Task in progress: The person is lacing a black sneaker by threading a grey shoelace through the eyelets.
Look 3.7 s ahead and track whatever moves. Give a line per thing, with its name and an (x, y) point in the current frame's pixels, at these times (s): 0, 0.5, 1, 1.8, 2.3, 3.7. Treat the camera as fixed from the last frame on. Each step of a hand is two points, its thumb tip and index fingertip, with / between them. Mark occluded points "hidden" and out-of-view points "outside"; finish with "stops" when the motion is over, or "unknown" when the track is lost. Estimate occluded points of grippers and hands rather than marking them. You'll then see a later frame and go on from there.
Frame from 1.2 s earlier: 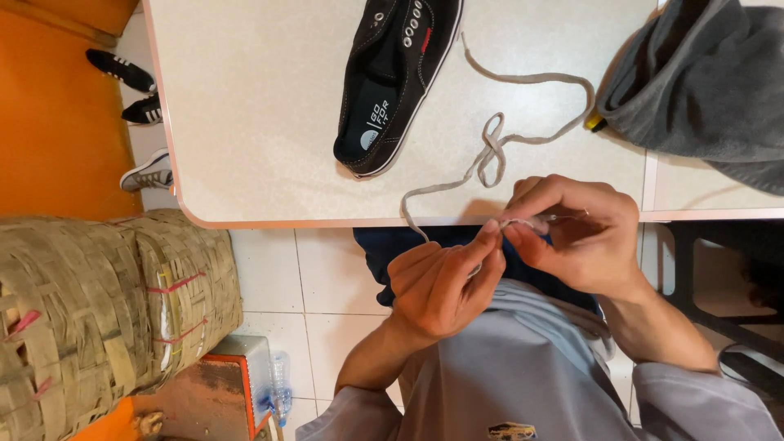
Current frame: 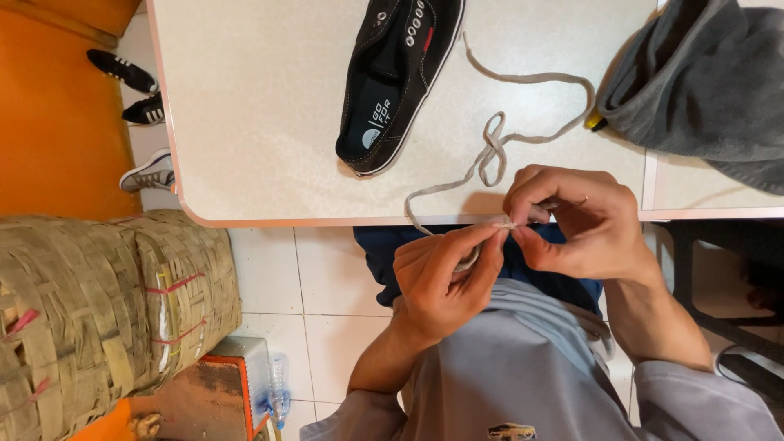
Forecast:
left hand: (500, 230)/(495, 225) (503, 231)/(499, 231) (495, 233)/(488, 227) (495, 243)/(500, 246) (395, 243)/(403, 251) (398, 211)/(396, 210)
right hand: (519, 225)/(517, 223) (508, 219)/(526, 222) (555, 263)/(575, 260) (515, 257)/(514, 228) (621, 240)/(624, 226) outside

